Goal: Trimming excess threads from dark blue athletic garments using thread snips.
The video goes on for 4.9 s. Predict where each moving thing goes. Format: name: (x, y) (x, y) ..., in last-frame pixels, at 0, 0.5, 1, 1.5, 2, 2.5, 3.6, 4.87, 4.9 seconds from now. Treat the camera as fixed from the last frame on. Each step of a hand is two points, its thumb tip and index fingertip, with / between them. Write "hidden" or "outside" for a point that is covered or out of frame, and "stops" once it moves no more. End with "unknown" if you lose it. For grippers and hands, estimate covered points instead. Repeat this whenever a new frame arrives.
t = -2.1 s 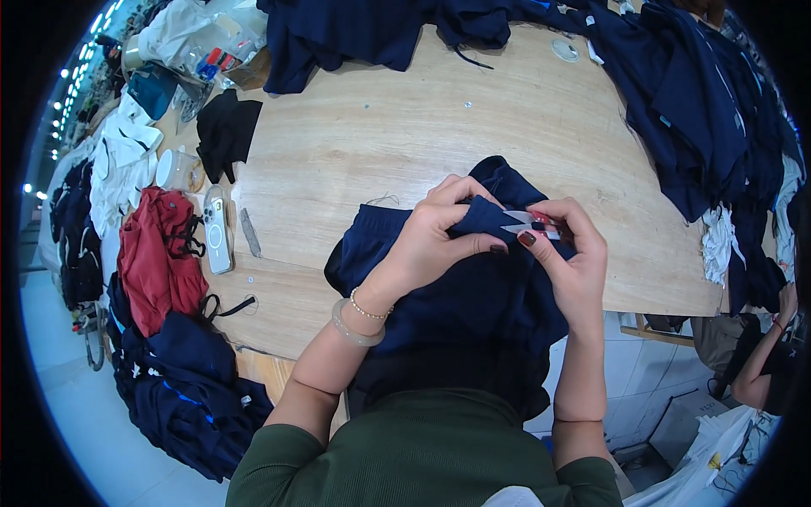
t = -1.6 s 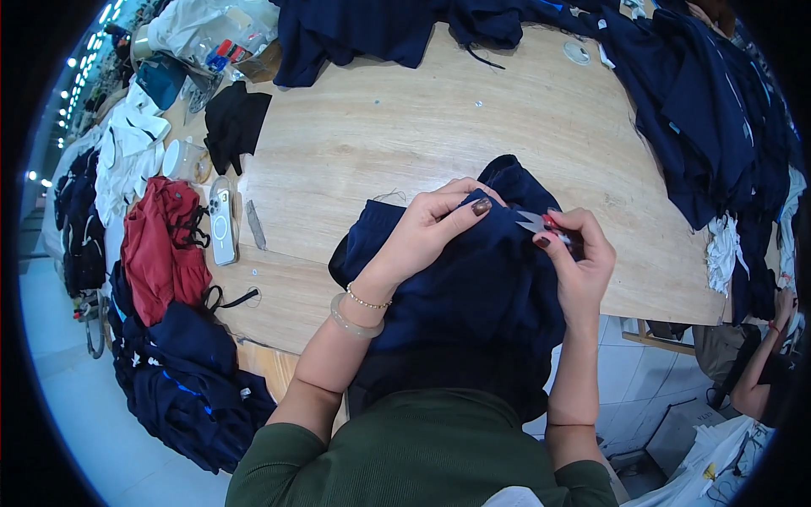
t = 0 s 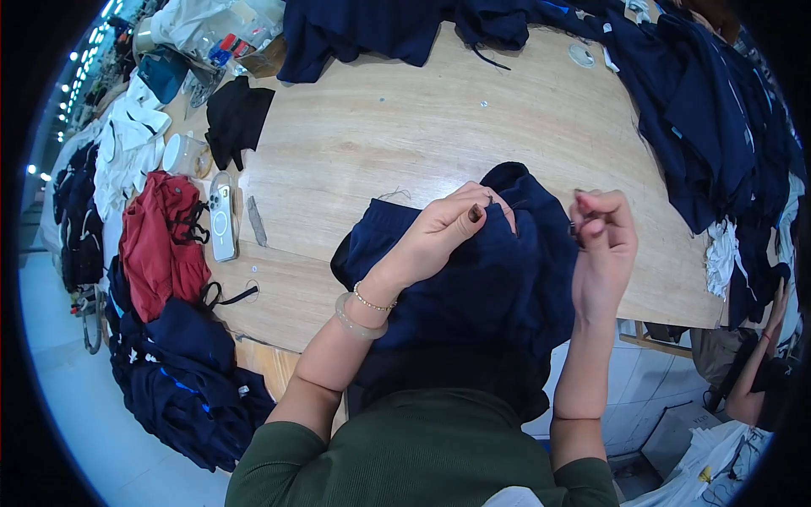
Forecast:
red-handled thread snips: (578, 218) (542, 240) (545, 237) (545, 201) (552, 235) (593, 209) (527, 216) (528, 223) (529, 222)
left hand: (491, 213)/(502, 232) (489, 208)/(504, 230) (493, 214)/(501, 231) (490, 227)/(473, 231) (488, 212)/(476, 231) (485, 215)/(488, 218) stops
right hand: (577, 217)/(583, 202) (534, 249)/(554, 237) (526, 249)/(540, 235) (518, 226)/(510, 215) (522, 220)/(523, 213) (582, 211)/(592, 199) (517, 227)/(535, 210) (521, 234)/(544, 217) (521, 234)/(543, 218)

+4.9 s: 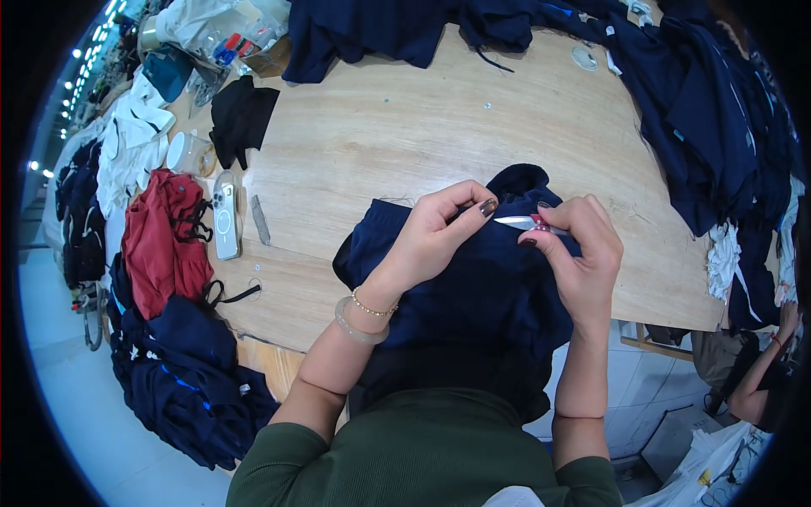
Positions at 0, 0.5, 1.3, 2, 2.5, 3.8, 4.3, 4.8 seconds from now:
red-handled thread snips: (532, 223) (528, 235) (556, 215) (553, 223) (573, 223) (623, 192) (582, 214) (571, 200)
left hand: (487, 209)/(493, 214) (502, 212)/(510, 217) (496, 217)/(502, 221) (504, 212)/(512, 215) (496, 211)/(507, 214) (498, 210)/(502, 215) (493, 203)/(495, 217) (491, 201)/(498, 213)
right hand: (524, 234)/(547, 219) (523, 225)/(526, 208) (542, 228)/(575, 221) (559, 207)/(555, 204) (561, 229)/(583, 227) (594, 187)/(595, 179) (569, 196)/(568, 189) (555, 211)/(574, 195)

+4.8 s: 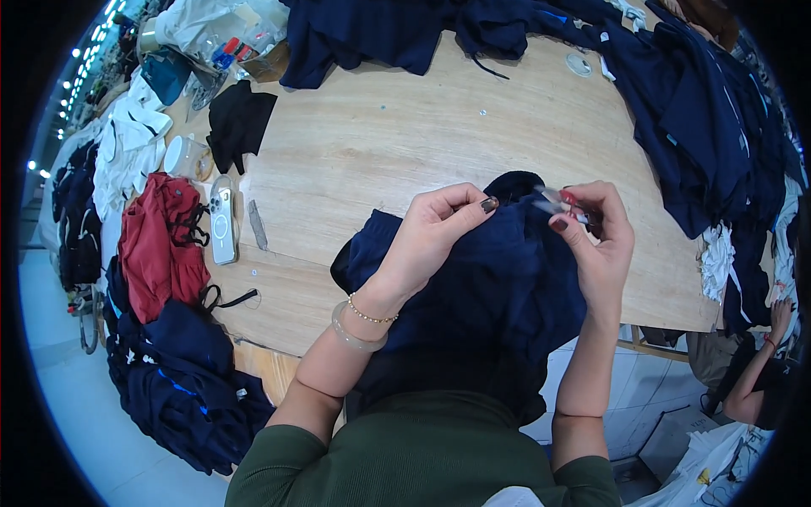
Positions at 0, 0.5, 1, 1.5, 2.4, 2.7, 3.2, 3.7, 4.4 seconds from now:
navy blue athletic shorts: (464, 286) (466, 287) (466, 287) (467, 287) (469, 257) (495, 232) (483, 234) (472, 242) (470, 245)
red-handled thread snips: (565, 205) (539, 216) (544, 213) (546, 214) (581, 184) (701, 152) (600, 226) (619, 248) (641, 260)
left hand: (487, 207)/(494, 218) (490, 210)/(497, 219) (489, 209)/(495, 219) (488, 212)/(495, 220) (454, 152)/(462, 164) (353, 185)/(361, 172) (371, 174)/(404, 152) (467, 378)/(490, 355) (407, 378)/(414, 365)
right hand: (550, 216)/(568, 201) (531, 230)/(552, 212) (534, 227)/(557, 211) (536, 230)/(559, 213) (566, 214)/(568, 208) (680, 169)/(680, 168) (619, 222)/(604, 201) (620, 245)/(613, 236) (635, 247)/(628, 238)

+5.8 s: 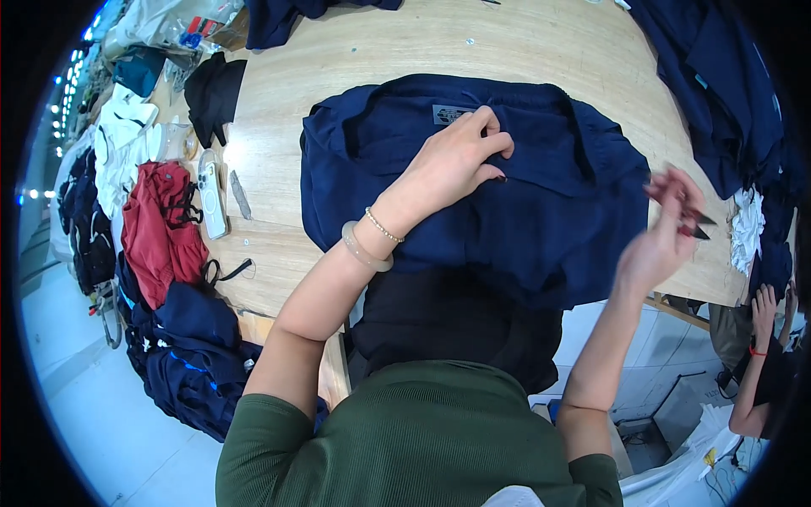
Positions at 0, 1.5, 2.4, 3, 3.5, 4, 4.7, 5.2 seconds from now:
red-handled thread snips: (688, 221) (591, 142) (601, 125) (608, 114) (578, 120) (548, 127) (540, 169) (527, 160)
left hand: (496, 167)/(499, 153) (464, 156)/(453, 135) (477, 170)/(484, 137) (485, 173)/(484, 140) (482, 173)/(480, 137) (482, 175)/(483, 145) (484, 146)/(483, 144) (486, 144)/(486, 142)
right hand: (677, 187)/(668, 169) (561, 131)/(545, 127) (520, 134)/(519, 135) (573, 105)/(566, 108) (487, 148)/(493, 145) (508, 133)/(506, 143) (535, 166)/(551, 171) (523, 160)/(539, 159)

